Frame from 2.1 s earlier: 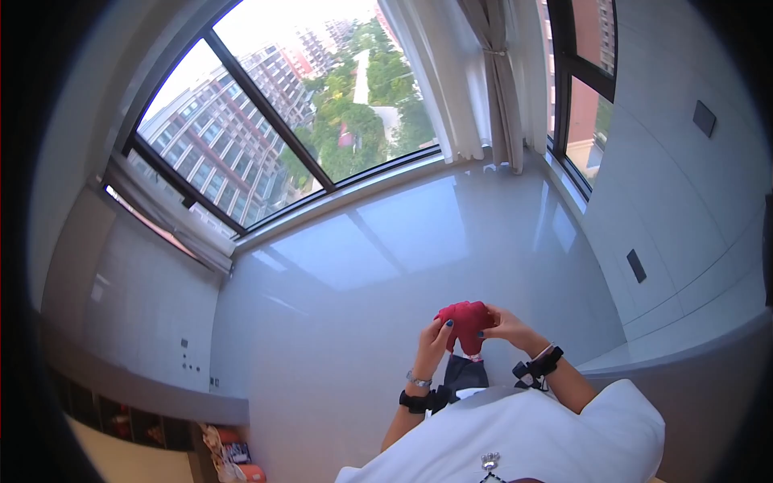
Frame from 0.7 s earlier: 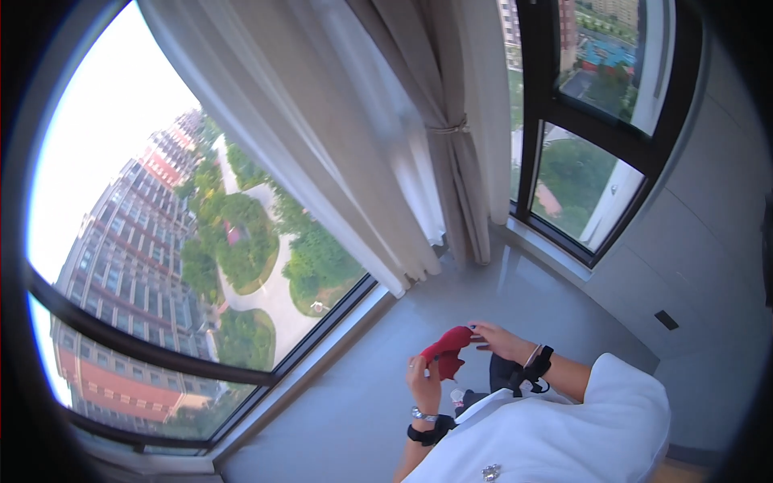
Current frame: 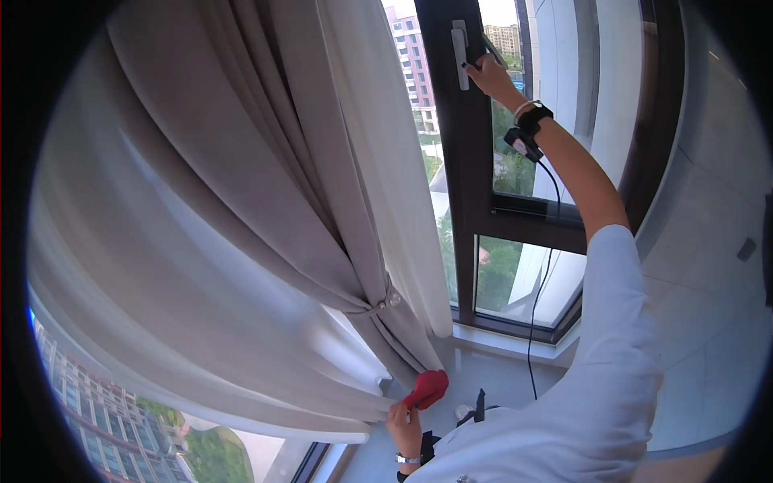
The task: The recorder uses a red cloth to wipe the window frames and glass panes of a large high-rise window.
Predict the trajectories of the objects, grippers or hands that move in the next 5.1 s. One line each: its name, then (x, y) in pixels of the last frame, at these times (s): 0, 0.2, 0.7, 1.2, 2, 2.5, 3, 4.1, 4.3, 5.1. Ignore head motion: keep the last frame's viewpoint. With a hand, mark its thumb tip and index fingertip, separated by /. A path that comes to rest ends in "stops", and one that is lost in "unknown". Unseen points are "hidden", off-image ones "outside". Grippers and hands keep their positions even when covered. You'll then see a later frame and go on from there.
red cloth: (426, 389) (414, 375) (425, 363) (483, 368) (604, 375) (639, 458) hidden (675, 421) (726, 395) (712, 403)
dark-framed casement window sash with handle: (558, 85) (566, 84) (563, 113) (733, 227) (741, 247) stops
left hand: (414, 409)/(410, 406) (407, 387)/(405, 383) (418, 367)/(415, 365) (476, 368)/(477, 364) (595, 372)/(605, 368) (530, 451)/(542, 471) (504, 426)/(514, 445) (520, 407)/(538, 421) (560, 444)/(589, 456) unknown
right hand: (464, 71)/(480, 70) (453, 39)/(464, 45) (479, 33)/(498, 35) unknown

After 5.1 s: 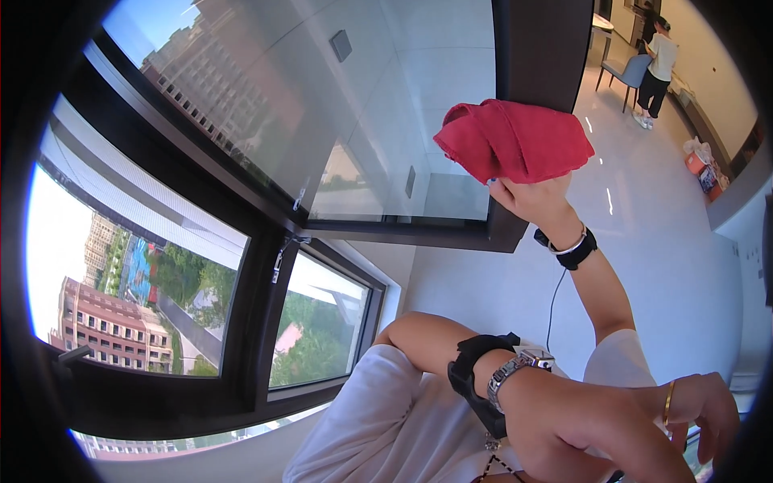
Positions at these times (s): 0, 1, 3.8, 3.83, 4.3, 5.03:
red cloth: (513, 141) (512, 143) (179, 116) (191, 117) (332, 230) (514, 266)
right hand: (497, 174)/(492, 159) (502, 176)/(493, 167) (212, 136)/(183, 129) (207, 140)/(180, 132) (341, 246)/(334, 244) (517, 285)/(505, 272)

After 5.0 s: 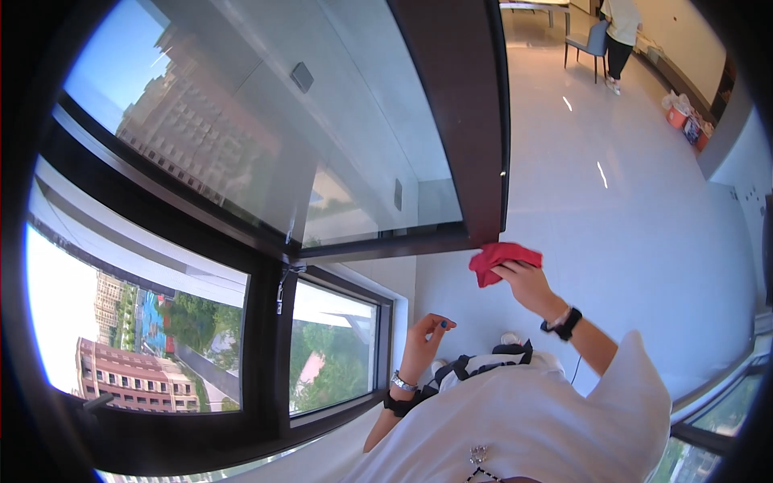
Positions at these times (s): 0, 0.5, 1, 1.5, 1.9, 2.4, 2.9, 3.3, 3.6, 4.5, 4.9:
red cloth: (502, 261) (549, 307) (478, 299) (687, 145) (508, 4) (503, 122) (540, 265) (539, 282) (450, 315) (276, 287) (272, 378)
left hand: (445, 327)/(448, 322) (532, 318)/(535, 287) (469, 302)/(458, 287) (490, 318)/(490, 278) (474, 309)/(449, 275) (480, 318)/(467, 284) (508, 320)/(510, 282) (522, 392)/(525, 445) (369, 477)/outside (233, 455)/(216, 478) (232, 456)/(212, 474)
right hand: (509, 279)/(495, 269) (556, 309)/(551, 273) (500, 312)/(489, 277) (663, 138)/(719, 127) unknown

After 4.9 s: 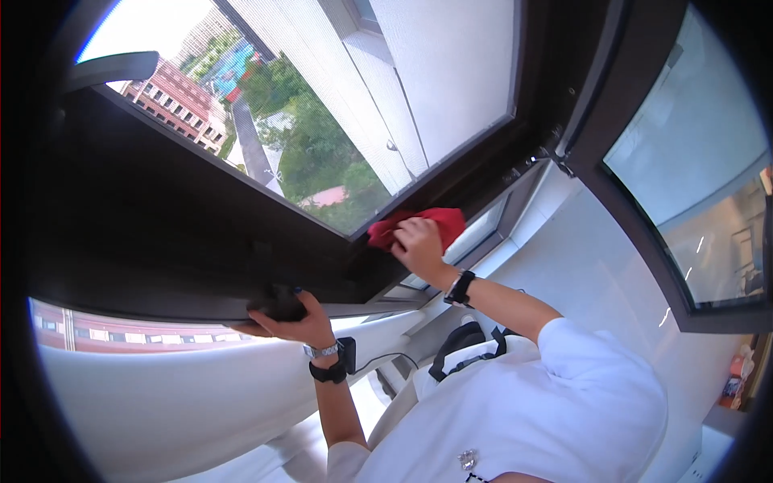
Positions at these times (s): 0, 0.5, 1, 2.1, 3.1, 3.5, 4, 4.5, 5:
red cloth: (419, 227) (436, 204) (474, 186) (525, 174) (509, 207) (397, 268) (457, 283) (515, 309) (607, 312)
left hand: (291, 290)/(245, 309) (298, 282)/(260, 288) (302, 282)/(263, 301) (303, 287)/(263, 306) (305, 291)/(264, 318) (304, 289)/(263, 307) (397, 307)/(380, 292) (501, 310)/(500, 299) (587, 311)/(585, 301)
right hand: (397, 241)/(401, 235) (447, 198)/(446, 197) (455, 196)/(452, 192) (540, 170)/(533, 157) (504, 178)/(512, 174) (389, 280)/(391, 269) (468, 258)/(456, 250) (531, 295)/(521, 285) (622, 294)/(615, 286)

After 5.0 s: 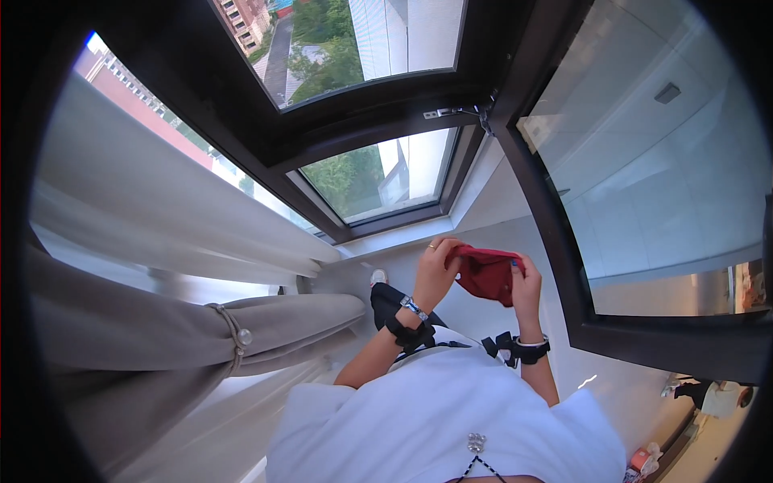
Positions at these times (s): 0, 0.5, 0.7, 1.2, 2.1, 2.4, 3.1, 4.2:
red cloth: (487, 273) (484, 248) (433, 221) (350, 201) (315, 176) (302, 169) (313, 175) (249, 149)
left hand: (462, 257)/(462, 244) (470, 265)/(472, 236) (421, 237)/(416, 210) (351, 209)/(341, 188) (295, 190)/(293, 176) (308, 186)/(305, 168) (307, 187)/(300, 172) (269, 166)/(253, 155)
right hand: (511, 266)/(507, 256) (507, 242)/(502, 233) (466, 219)/(469, 207) (353, 193)/(357, 182) (293, 167)/(293, 158) (306, 158)/(308, 150) (296, 161)/(297, 158) (251, 154)/(249, 144)

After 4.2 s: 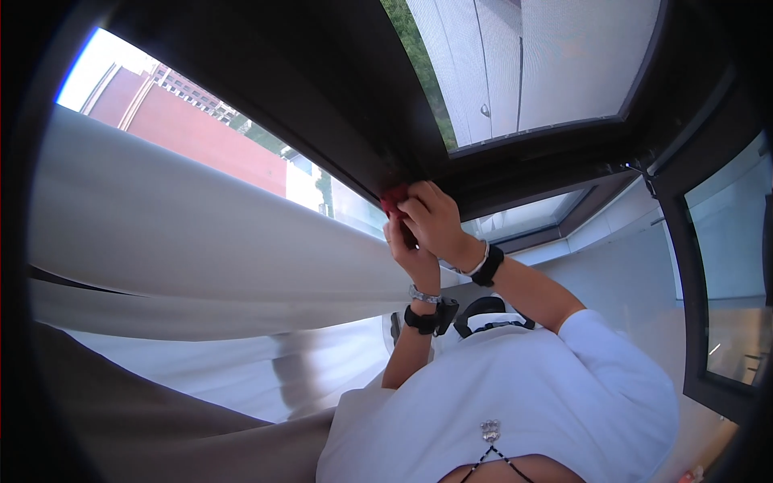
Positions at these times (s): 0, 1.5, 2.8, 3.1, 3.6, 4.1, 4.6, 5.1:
red cloth: (397, 205) (552, 392) (458, 325) (460, 325) (558, 433) outside outside outside
dark-framed casement window sash with handle: (731, 254) (760, 274) (590, 45) hidden hidden hidden hidden hidden
left hand: (422, 223)/(399, 209) (550, 381)/(563, 367) (452, 312)/(456, 304) (471, 312)/(475, 308) (551, 430)/(568, 432) outside outside outside
right hand: (405, 215)/(406, 206) (722, 403)/(725, 387) (409, 241)/(429, 197) (450, 292)/(459, 265) outside outside outside outside

